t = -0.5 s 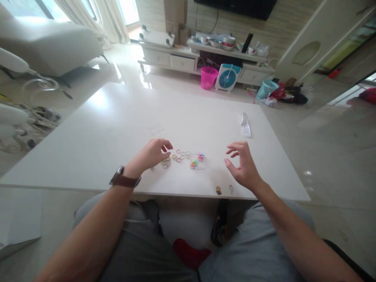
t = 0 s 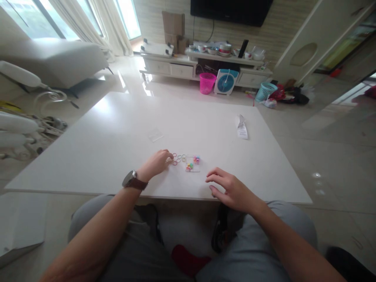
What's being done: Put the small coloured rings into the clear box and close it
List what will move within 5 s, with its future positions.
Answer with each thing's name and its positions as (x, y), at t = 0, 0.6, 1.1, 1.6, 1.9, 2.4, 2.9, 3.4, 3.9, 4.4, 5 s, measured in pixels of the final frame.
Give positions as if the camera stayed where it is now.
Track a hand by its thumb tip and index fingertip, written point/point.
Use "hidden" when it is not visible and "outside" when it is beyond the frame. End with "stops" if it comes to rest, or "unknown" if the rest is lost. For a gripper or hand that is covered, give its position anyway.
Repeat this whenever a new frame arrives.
small blue trinket: (147, 169) (147, 169) (147, 169) (147, 169) (147, 169) (147, 169) (147, 169) (147, 169) (147, 169) (150, 167) (175, 159)
left hand: (170, 161)/(174, 162) (170, 158)/(175, 158) (169, 157)/(173, 155) (176, 157)/(178, 159) (187, 168)/(188, 169) (204, 185)/(204, 188) (165, 156)/(167, 156) (145, 170)/(149, 169) (154, 163)/(159, 159) (145, 169)/(150, 168) (175, 161)/(177, 161)
right hand: (213, 188)/(206, 185) (212, 187)/(207, 187) (211, 187)/(207, 186) (211, 190)/(206, 190) (210, 187)/(206, 186) (205, 185)/(204, 186) (206, 186)/(203, 185) (206, 188)/(204, 189) (206, 189)/(204, 190) stops

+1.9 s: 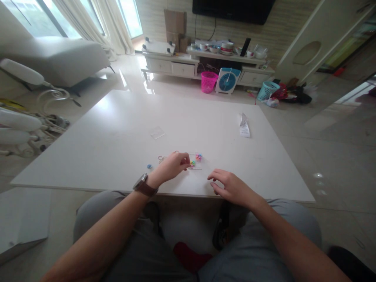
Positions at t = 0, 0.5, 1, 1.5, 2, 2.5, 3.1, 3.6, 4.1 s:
small blue trinket: (149, 166) (149, 166) (149, 166) (149, 166) (149, 166) (153, 164) (178, 156) (190, 161) hidden
left hand: (189, 165)/(190, 166) (206, 183)/(206, 185) (167, 154)/(169, 154) (147, 167)/(151, 166) (157, 160)/(161, 156) (148, 166)/(153, 165) (178, 158)/(179, 158) (188, 162)/(191, 163) (188, 163)/(192, 163)
right hand: (213, 184)/(209, 183) (208, 182)/(206, 183) (208, 183)/(205, 182) (209, 185)/(206, 186) (209, 186)/(206, 187) (209, 187)/(207, 188) (208, 189)/(206, 190) stops

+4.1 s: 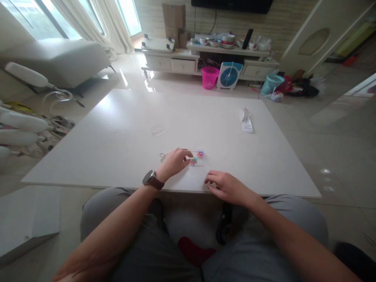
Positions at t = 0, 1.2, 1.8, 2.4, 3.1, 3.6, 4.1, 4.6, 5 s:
clear compartment box: (197, 158) (197, 158) (197, 158) (197, 158) (199, 176) stops
left hand: (189, 160)/(193, 160) (165, 160)/(167, 159) (169, 153)/(170, 153) (193, 161)/(194, 160) (195, 174)/(195, 176) (205, 175)/(203, 174) (206, 173)/(204, 173) stops
right hand: (210, 186)/(207, 188) (210, 188)/(208, 189) (210, 189)/(208, 191) (210, 189)/(210, 191) (209, 186)/(204, 185) (206, 176)/(204, 174) (207, 175)/(208, 178) stops

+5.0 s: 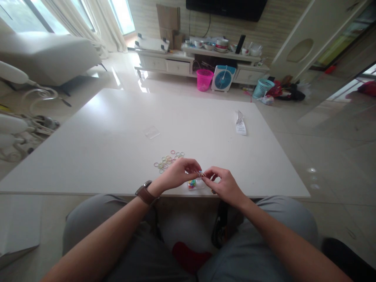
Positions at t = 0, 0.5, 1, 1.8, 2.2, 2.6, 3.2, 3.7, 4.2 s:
small bunch of coloured rings: (200, 174) (202, 176) (201, 174) (201, 173) (203, 172) (201, 173) (197, 170) (192, 173) hidden
left hand: (202, 175)/(201, 174) (201, 177)/(203, 178) (201, 175)/(201, 176) (202, 176)/(203, 173) (201, 175)/(203, 172) (202, 175)/(201, 175) (196, 170)/(197, 171) (190, 173)/(191, 177) (192, 172)/(194, 173)

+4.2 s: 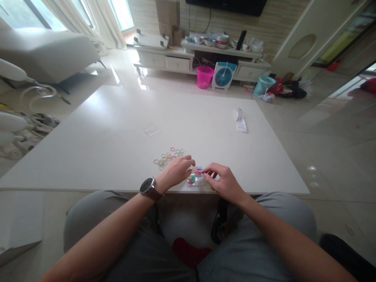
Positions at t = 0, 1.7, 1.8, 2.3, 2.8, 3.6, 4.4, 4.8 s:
small bunch of coloured rings: (163, 161) (161, 161) (161, 161) (160, 162) (189, 166) (200, 172) stops
left hand: (192, 169)/(194, 170) (157, 164)/(161, 163) (156, 164)/(160, 164) (158, 162)/(159, 163) (189, 168)/(188, 169) (201, 176)/(201, 174) (203, 174)/(201, 172) (204, 174)/(201, 174)
right hand: (205, 175)/(202, 175) (201, 193)/(197, 191) (202, 192)/(197, 190) (202, 190)/(197, 188) (201, 180)/(198, 176) (203, 174)/(202, 177) stops

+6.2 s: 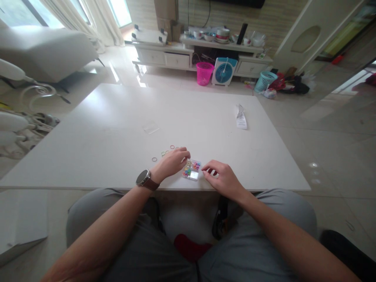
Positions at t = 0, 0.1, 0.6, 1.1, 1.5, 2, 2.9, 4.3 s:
left hand: (186, 159)/(190, 161) (185, 160)/(189, 163) (186, 162)/(192, 163) (187, 163)/(188, 165) (188, 162)/(191, 162) (177, 152)/(181, 151) (162, 162)/(163, 164) (146, 159)/(146, 160)
right hand: (205, 173)/(202, 173) (205, 173)/(202, 173) (204, 174)/(202, 175) (205, 173)/(202, 175) (204, 174)/(202, 176) (205, 173)/(202, 176) (201, 188)/(196, 186) (201, 188)/(196, 187)

